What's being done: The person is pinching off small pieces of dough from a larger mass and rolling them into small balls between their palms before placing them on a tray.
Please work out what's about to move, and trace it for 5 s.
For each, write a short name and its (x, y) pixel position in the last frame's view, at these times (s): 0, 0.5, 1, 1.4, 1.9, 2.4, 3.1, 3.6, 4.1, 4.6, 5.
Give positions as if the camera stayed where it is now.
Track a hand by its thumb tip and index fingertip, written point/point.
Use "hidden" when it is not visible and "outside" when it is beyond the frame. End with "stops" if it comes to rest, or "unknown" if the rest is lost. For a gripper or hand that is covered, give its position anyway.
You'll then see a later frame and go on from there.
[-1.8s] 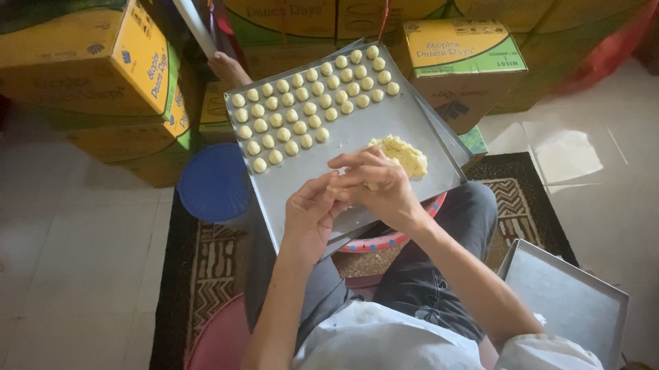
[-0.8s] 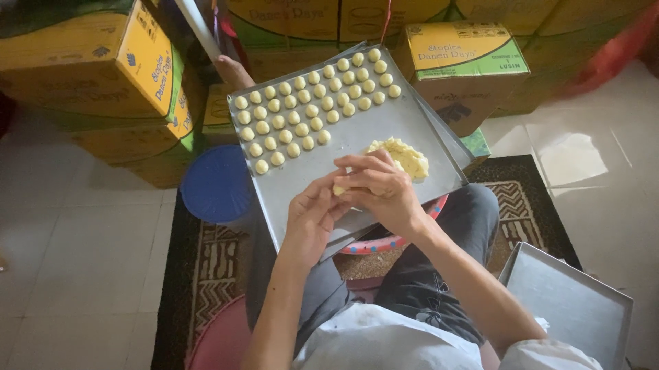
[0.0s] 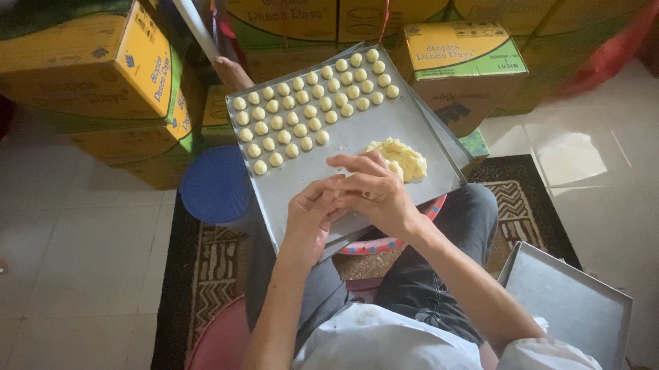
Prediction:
small yellow dough ball: (337, 192) (337, 194) hidden hidden hidden hidden (303, 213) (324, 194) (324, 193) (327, 195) (329, 196)
left hand: (333, 189)/(341, 178) (325, 175)/(347, 194) (267, 175)/(312, 148) (259, 175)/(306, 142) (269, 178)/(305, 143) (254, 169)/(306, 139) (260, 174)/(297, 150) (307, 184)/(328, 170) (314, 188)/(325, 173) (321, 195)/(328, 182) (319, 191)/(331, 176)
right hand: (332, 199)/(328, 183) (332, 204)/(327, 185) (307, 257)/(290, 218) (306, 269)/(277, 221) (304, 256)/(280, 211) (304, 257)/(286, 212) (322, 243)/(302, 213) (316, 210)/(313, 180) (317, 209)/(321, 168) (321, 203)/(317, 189) (320, 207)/(315, 184)

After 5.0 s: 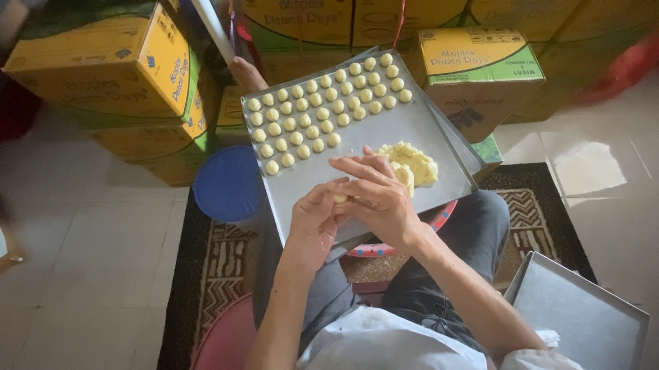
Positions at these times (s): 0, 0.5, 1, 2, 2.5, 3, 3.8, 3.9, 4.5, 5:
small yellow dough ball: (340, 197) (336, 195) hidden hidden hidden hidden hidden (318, 219) (323, 204) (338, 200)
left hand: (330, 192)/(342, 178) (331, 196)/(337, 182) (330, 190)/(341, 183) (297, 185)/(330, 163) (267, 184)/(306, 142) (269, 174)/(305, 142) (270, 177)/(314, 147) (260, 179)/(304, 147) (282, 182)/(324, 154) (321, 190)/(347, 193)
right hand: (330, 208)/(326, 185) (333, 211)/(329, 178) (329, 199)/(327, 194) (326, 215)/(321, 197) (313, 259)/(295, 215) (319, 282)/(293, 237) (318, 263)/(298, 218) (324, 260)/(308, 222) (323, 218)/(311, 192) (326, 218)/(327, 191)

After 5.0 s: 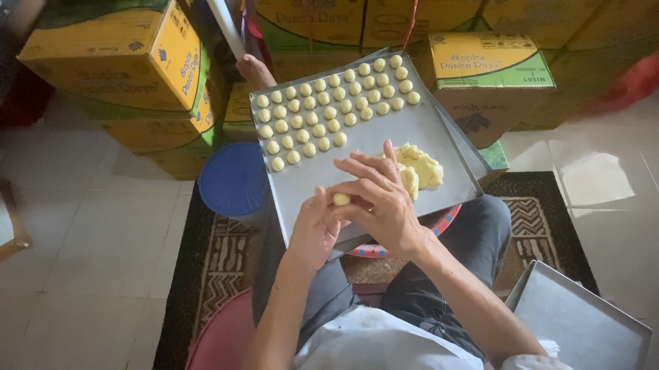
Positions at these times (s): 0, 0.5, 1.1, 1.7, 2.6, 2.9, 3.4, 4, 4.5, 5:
small yellow dough ball: (342, 198) (331, 202) (324, 203) (317, 205) (368, 119) (356, 132) (356, 136) (351, 135) stops
small yellow dough piece: (355, 207) (355, 207) (355, 207) (355, 207) (355, 207) (355, 207) (355, 207) (355, 207) (347, 205) (335, 195)
left hand: (325, 188)/(351, 192) (296, 179)/(336, 162) (271, 177)/(315, 151) (282, 179)/(324, 154) (322, 201)/(338, 188) (323, 203)/(336, 189) (324, 205)/(336, 190) (322, 202)/(330, 189) (321, 200)/(323, 183) (342, 200)/(334, 184)
right hand: (329, 215)/(331, 189) (322, 221)/(319, 192) (316, 267)/(302, 225) (320, 229)/(309, 197) (370, 135)/(367, 112) (361, 138)/(356, 124) (364, 134)/(352, 132) (372, 163)/(366, 173) (350, 218)/(352, 206) (339, 207)/(337, 190)

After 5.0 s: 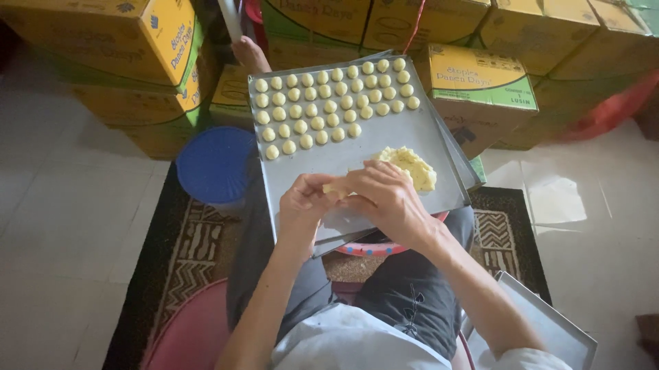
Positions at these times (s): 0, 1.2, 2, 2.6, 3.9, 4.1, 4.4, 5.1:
small yellow dough piece: (332, 189) (343, 198) (350, 195) (329, 193) (322, 188) (319, 187) (328, 187) (336, 191)
left hand: (338, 194)/(330, 178) (329, 185)/(341, 183) (341, 196)/(348, 195) (324, 192)/(331, 180) (316, 190)/(320, 176) (313, 189)/(317, 176) (323, 188)/(327, 175) (331, 190)/(337, 177)
right hand: (337, 201)/(337, 183) (339, 208)/(334, 184) (345, 194)/(339, 193) (354, 189)/(348, 179) (349, 206)/(341, 211) (353, 206)/(344, 212) (347, 190)/(341, 184) (340, 201)/(339, 171)

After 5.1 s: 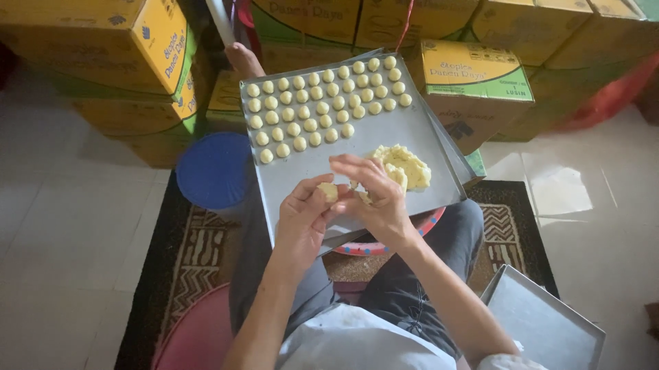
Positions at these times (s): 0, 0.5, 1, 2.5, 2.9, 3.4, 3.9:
left hand: (324, 191)/(330, 177) (324, 189)/(334, 182) (327, 193)/(335, 184) (327, 184)/(341, 174) (288, 174)/(326, 151) (276, 163)/(321, 137) (291, 165)/(337, 140)
right hand: (332, 202)/(330, 172) (331, 202)/(328, 182) (327, 207)/(323, 180) (331, 202)/(327, 176) (321, 227)/(314, 193) (333, 248)/(303, 209) (329, 263)/(303, 210)

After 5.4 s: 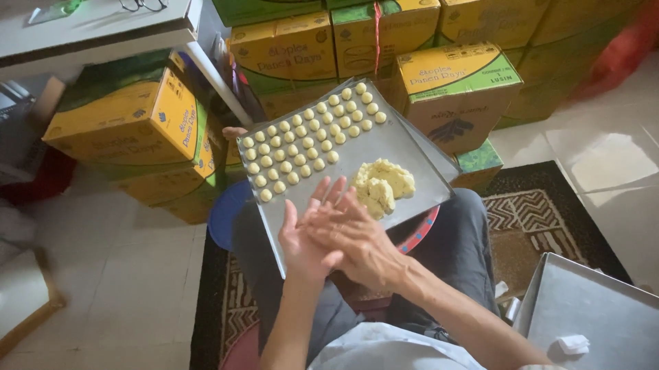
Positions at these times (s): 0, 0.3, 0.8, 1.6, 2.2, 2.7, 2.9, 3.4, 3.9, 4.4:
small yellow dough piece: hidden (317, 222) (336, 209) (336, 214) (334, 214) hidden hidden hidden hidden hidden
left hand: (283, 196)/(322, 176) (282, 195)/(321, 172) (318, 202)/(349, 199) (325, 196)/(343, 202) (301, 199)/(340, 182) (273, 196)/(310, 170) (280, 193)/(320, 172) (273, 195)/(311, 172) (281, 195)/(324, 173) (277, 196)/(315, 173)
right hand: (321, 273)/(306, 236) (326, 245)/(306, 215) (327, 224)/(328, 198) (324, 232)/(325, 205) (323, 232)/(326, 207) (318, 279)/(300, 239) (313, 274)/(298, 230) (317, 285)/(298, 245) (315, 277)/(301, 229) (333, 267)/(310, 236)

